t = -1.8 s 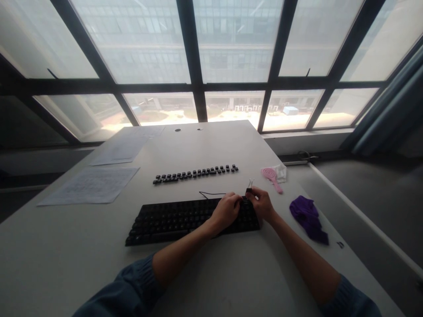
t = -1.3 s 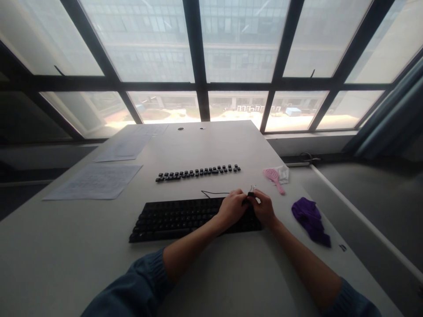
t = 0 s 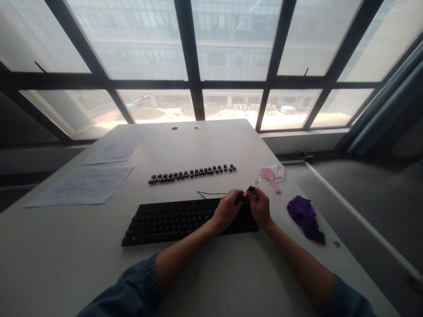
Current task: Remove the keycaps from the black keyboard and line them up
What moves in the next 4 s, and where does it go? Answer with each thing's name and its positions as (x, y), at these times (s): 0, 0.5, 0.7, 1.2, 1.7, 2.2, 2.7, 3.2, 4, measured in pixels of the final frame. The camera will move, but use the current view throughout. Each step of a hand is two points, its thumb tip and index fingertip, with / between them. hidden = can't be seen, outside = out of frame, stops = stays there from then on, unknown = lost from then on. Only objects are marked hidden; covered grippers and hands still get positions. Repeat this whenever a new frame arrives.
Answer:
black binder clip: (252, 189) (251, 187) (252, 188) (253, 186) (259, 184) (260, 182) (259, 183) (259, 184) (253, 191)
left hand: (242, 202)/(245, 196) (242, 203)/(248, 200) (242, 204)/(248, 200) (244, 202)/(249, 201) (238, 174)/(240, 171) (240, 166)/(240, 165) (239, 169)/(239, 165) (242, 176)/(245, 176) (245, 206)/(248, 203)
right hand: (248, 192)/(248, 196) (249, 191)/(250, 197) (250, 191)/(250, 197) (251, 189)/(251, 196) (255, 186)/(253, 192) (257, 184)/(254, 190) (256, 184)/(254, 190) (256, 187)/(255, 192) (251, 194)/(253, 201)

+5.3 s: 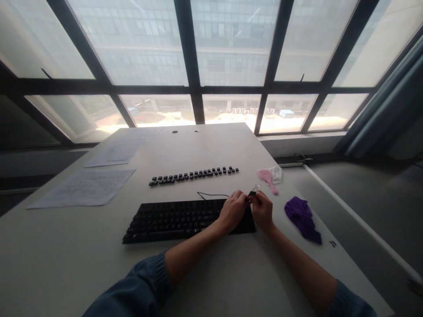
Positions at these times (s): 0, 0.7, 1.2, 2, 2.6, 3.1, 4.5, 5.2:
black binder clip: (252, 194) (256, 189) (260, 188) (256, 187) (256, 189) (260, 189) (156, 208) (156, 208)
left hand: (248, 202)/(248, 202) (249, 205)/(253, 200) (242, 165)/(241, 164) (243, 168)/(243, 166) (218, 166)/(219, 160) (135, 210)/(142, 205) (136, 238)/(139, 233) (132, 236)/(136, 235)
right hand: (251, 196)/(253, 204) (254, 192)/(254, 199) (257, 189)/(255, 195) (255, 189)/(253, 195) (253, 191)/(252, 197) (255, 192)/(254, 196) (151, 212)/(154, 219) (152, 213)/(154, 219)

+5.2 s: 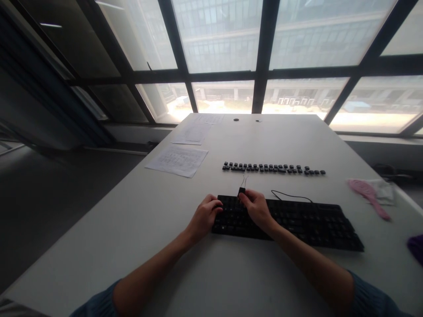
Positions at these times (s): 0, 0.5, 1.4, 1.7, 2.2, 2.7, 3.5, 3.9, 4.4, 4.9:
black binder clip: (242, 190) (243, 190) (244, 189) (244, 189) (245, 190) (232, 195) (225, 203) (226, 202) (227, 201) (230, 199)
left hand: (220, 209)/(224, 209) (221, 175)/(221, 172) (225, 173)/(222, 167) (224, 173)/(221, 167) (228, 201)/(228, 196) (228, 214)/(227, 205) (227, 212)/(227, 210) (226, 209)/(228, 209) stops
right hand: (240, 194)/(240, 201) (241, 193)/(240, 200) (241, 192)/(241, 199) (242, 191)/(241, 199) (242, 193)/(241, 199) (231, 198)/(232, 207) (226, 206)/(224, 212) (226, 204)/(225, 210) (229, 204)/(226, 211) (231, 202)/(230, 210)

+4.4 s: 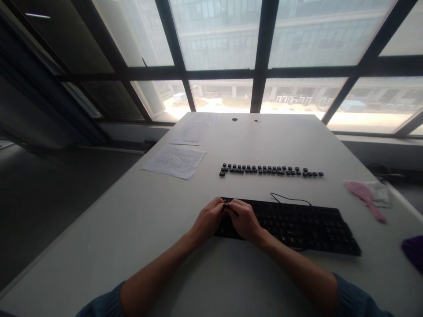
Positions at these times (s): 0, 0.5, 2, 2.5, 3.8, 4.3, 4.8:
black binder clip: (226, 205) (229, 203) (235, 195) (235, 195) (234, 199) (230, 203) (231, 205)
left hand: (225, 210)/(227, 213) (226, 211)/(228, 212) (231, 176)/(231, 174) (228, 176)/(229, 175) (226, 206)/(230, 206) (227, 212)/(233, 210) (231, 212)/(231, 214)
right hand: (227, 208)/(225, 215) (229, 206)/(229, 214) (234, 199)/(236, 207) (234, 199)/(236, 207) (233, 203)/(235, 212) (232, 207)/(231, 214) (232, 208)/(229, 215)

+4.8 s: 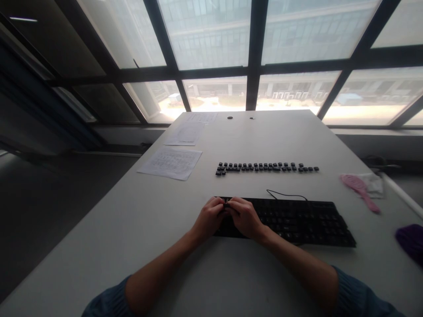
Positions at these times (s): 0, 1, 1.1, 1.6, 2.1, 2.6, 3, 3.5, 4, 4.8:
black binder clip: (227, 204) (228, 200) (231, 197) (233, 194) (235, 192) (234, 193) (234, 192) (234, 192) (237, 192) (236, 196)
left hand: (228, 210)/(227, 213) (227, 209)/(229, 209) (227, 210)/(228, 206) (225, 210)/(229, 207) (229, 174)/(230, 171) (228, 174)/(228, 171) (227, 175)/(228, 171) (227, 175)/(228, 172) (225, 173)/(225, 170) (224, 205)/(232, 203)
right hand: (228, 207)/(225, 214) (229, 204)/(229, 211) (231, 202)/(231, 209) (233, 199)/(236, 206) (235, 197)/(238, 205) (234, 197)/(238, 205) (234, 197)/(238, 205) (234, 197)/(237, 205) (237, 195)/(238, 203) (237, 200)/(238, 208)

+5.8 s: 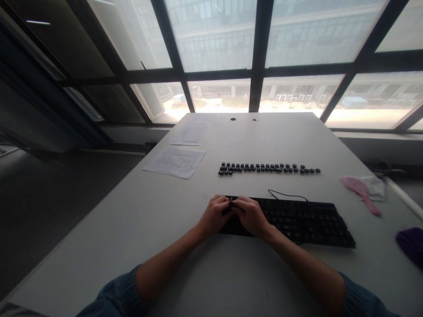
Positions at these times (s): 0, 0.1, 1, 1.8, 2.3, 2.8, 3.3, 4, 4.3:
black binder clip: (232, 203) (231, 205) (235, 200) (242, 191) (244, 190) (243, 190) (243, 190) (246, 190) (243, 195)
left hand: (235, 212)/(234, 211) (234, 211)/(234, 212) (235, 209)/(237, 209) (236, 209)/(238, 206) (235, 174)/(235, 172) (236, 173)/(235, 172) (234, 171)/(234, 169) (230, 202)/(235, 202) (232, 207)/(238, 207)
right hand: (234, 206)/(232, 213) (234, 207)/(231, 213) (236, 204)/(237, 212) (239, 197)/(240, 203) (241, 195)/(241, 200) (240, 195)/(240, 200) (240, 195)/(240, 200) (244, 195)/(245, 201) (243, 199)/(246, 207)

